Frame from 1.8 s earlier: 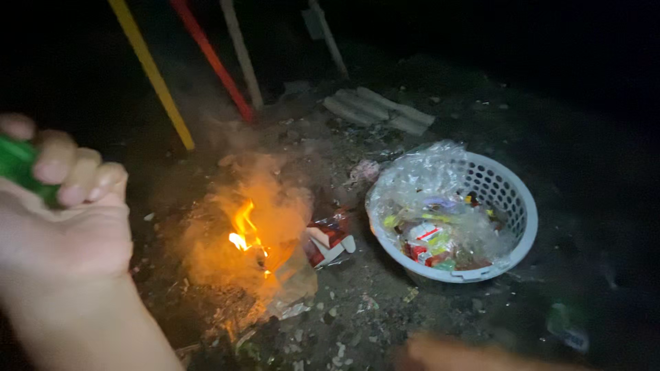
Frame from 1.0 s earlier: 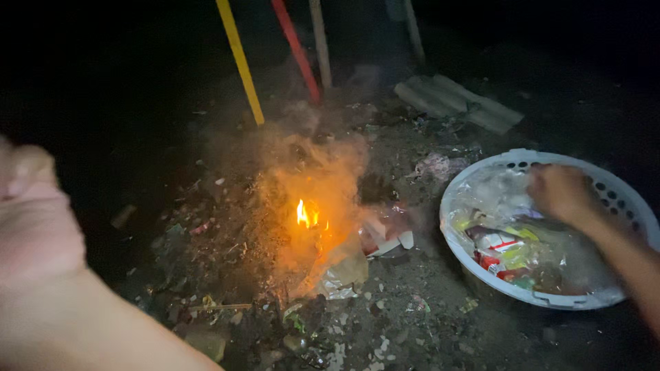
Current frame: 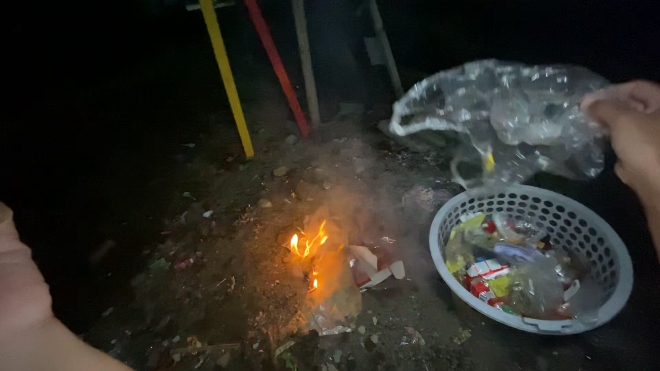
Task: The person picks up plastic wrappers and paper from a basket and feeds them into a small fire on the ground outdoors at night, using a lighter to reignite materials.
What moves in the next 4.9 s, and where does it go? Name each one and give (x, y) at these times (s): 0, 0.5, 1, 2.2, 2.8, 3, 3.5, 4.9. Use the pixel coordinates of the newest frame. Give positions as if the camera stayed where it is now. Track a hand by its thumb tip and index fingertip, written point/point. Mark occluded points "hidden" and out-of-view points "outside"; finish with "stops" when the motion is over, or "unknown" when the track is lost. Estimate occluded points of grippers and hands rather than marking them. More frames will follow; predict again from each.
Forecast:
green lighter: hidden hidden outside hidden hidden hidden (33, 148) (21, 169)
large clear plastic bag: (505, 115) (339, 141) (333, 241) (324, 255) (324, 255) (324, 255) (324, 255) hidden
crumpled clear plastic bag: (541, 280) (541, 280) (541, 280) (541, 280) (528, 257) (535, 233) (452, 193) (326, 250)
left hand: outside outside outside outside/(36, 202) outside/(22, 185) outside/(26, 170) outside/(46, 148) outside/(25, 165)
right hand: (587, 102)/(589, 96) (399, 134)/(395, 132) (358, 239)/(354, 232) (495, 267)/(479, 243) (532, 227)/(530, 224) (547, 209)/(550, 199) (479, 166)/(482, 157) (359, 230)/(356, 224)

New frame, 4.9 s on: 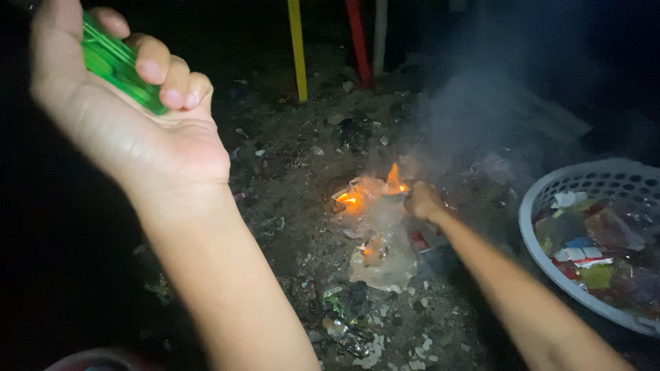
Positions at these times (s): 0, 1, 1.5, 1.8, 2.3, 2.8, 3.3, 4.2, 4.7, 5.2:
green lighter: (115, 64) (144, 54) (150, 74) (155, 86) (161, 103) (207, 86) (188, 69) (184, 101) (205, 100) (527, 80)
crumpled clear plastic bag: (379, 211) (361, 215) stops
small silver foil wrapper: hidden (432, 274) (437, 282) (431, 217) hidden hidden hidden hidden hidden hidden
yellow and clear wrapper: (559, 227) (559, 227) (559, 227) (559, 227) (559, 227) (559, 227) (536, 222) (447, 179) (593, 147) outside
left hand: (53, 20)/(120, 59) (91, 45)/(159, 66) (100, 39)/(153, 77) (117, 48)/(158, 83) (128, 63)/(164, 92) (184, 73)/(208, 82) (158, 56)/(197, 70) (153, 56)/(187, 85) (185, 67)/(211, 84) (536, 39)/(527, 83)
right hand: (410, 197)/(407, 190) (446, 282)/(450, 278) (457, 288)/(457, 287) (451, 222)/(451, 220) (418, 201)/(420, 196) (582, 164)/(580, 162) (564, 211)/(547, 200) (468, 174)/(470, 169) (635, 160)/(634, 158) outside

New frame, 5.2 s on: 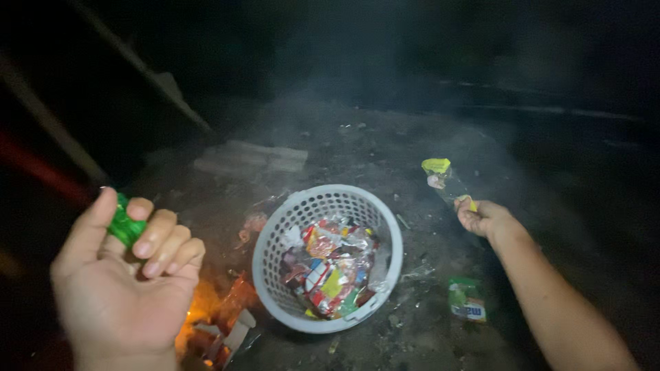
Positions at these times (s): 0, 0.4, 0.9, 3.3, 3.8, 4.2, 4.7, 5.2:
green lighter: (124, 221) (173, 204) (165, 220) hidden hidden outside outside outside
yellow and clear wrapper: (447, 183) (463, 175) (462, 246) (472, 298) (471, 260) (393, 284) (191, 345) (157, 355)
green and white printed packet: (467, 300) (467, 300) (467, 300) (465, 275) (465, 233) (383, 250) (216, 285) (200, 310)
left hand: (97, 193)/(126, 222) (154, 171)/(179, 203) (152, 193)/(172, 220) unknown
right hand: (471, 203)/(459, 203) (473, 200)/(469, 196) (480, 248)/(477, 251) (477, 277)/(485, 268) (478, 236)/(489, 238) unknown

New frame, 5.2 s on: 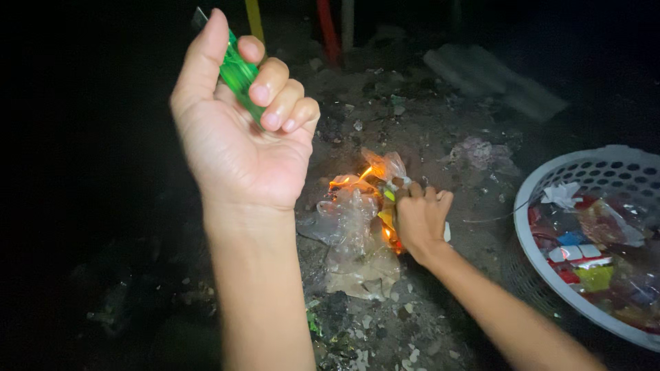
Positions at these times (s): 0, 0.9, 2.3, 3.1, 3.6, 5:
green lighter: (238, 72) (201, 97) (280, 62) (291, 40) (274, 9) (183, 37)
yellow and clear wrapper: (389, 209) (382, 157) (390, 193) hidden hidden hidden
green and white printed packet: (392, 192) (396, 152) (369, 189) stops
orange printed snack wrapper: (608, 225) (608, 225) (608, 225) (608, 225) (596, 222) (388, 203)
left hand: (205, 20)/(241, 59) (172, 55)/(202, 84) outside/(286, 44) outside/(299, 30) outside outside/(186, 18)
right hand: (399, 207)/(404, 198) (408, 162)/(414, 162) (491, 174)/(489, 167) (623, 216)/(614, 209) (552, 241)/(573, 212) (388, 218)/(399, 203)

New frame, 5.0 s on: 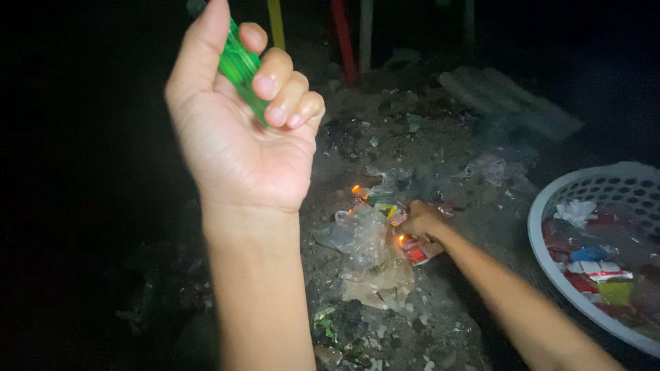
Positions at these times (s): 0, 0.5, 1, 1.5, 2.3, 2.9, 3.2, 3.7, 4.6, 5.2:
green lighter: (238, 65) (246, 60) (234, 10) (239, 7) (227, 31) (211, 66) (212, 100) (209, 118) (195, 116) (173, 68)
orange printed snack wrapper: (398, 217) (386, 251) stops
red, white and yellow wrapper: (603, 281) (603, 281) (603, 281) (603, 281) (605, 233) (430, 232) (411, 195) (384, 181) (367, 188) (367, 188)
left hand: (208, 8)/(243, 51) outside/(251, 43) outside/(247, 43) outside/(253, 37) outside/(230, 51) (174, 13)/(216, 70) (186, 60)/(216, 91) (184, 88)/(212, 109) (170, 83)/(198, 108) (162, 37)/(202, 76)
right hand: (397, 233)/(408, 219) (455, 206)/(460, 184) (644, 271)/(655, 255) (596, 303)/(588, 294) (599, 222)/(598, 219) (431, 211)/(431, 200) (431, 188)/(435, 182) (403, 181)/(403, 179) (541, 191)/(545, 173) (632, 294)/(621, 276)

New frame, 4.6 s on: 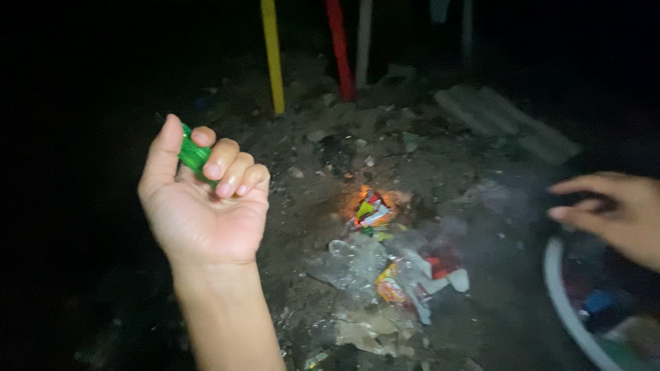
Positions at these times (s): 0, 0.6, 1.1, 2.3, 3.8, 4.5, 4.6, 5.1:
green lighter: (193, 154) (169, 111) (130, 42) (155, 105) (392, 232) (414, 256) (425, 260) (452, 301)
small clear plastic wrapper: outside outside outside (415, 244) (402, 271) stops
left hand: (165, 118)/(196, 146) (157, 78)/(203, 125) (75, 9)/(142, 93) (115, 58)/(161, 116) (403, 235)/(411, 231) (420, 258)/(410, 262) (423, 261)/(421, 268) (361, 224)/(359, 224)
right hand: (554, 222)/(557, 202) (654, 339)/(640, 317) (625, 354)/(623, 336) (434, 260)/(433, 258) (462, 283)/(443, 294) (405, 283)/(405, 258) (418, 284)/(415, 261) (452, 294)/(440, 289)

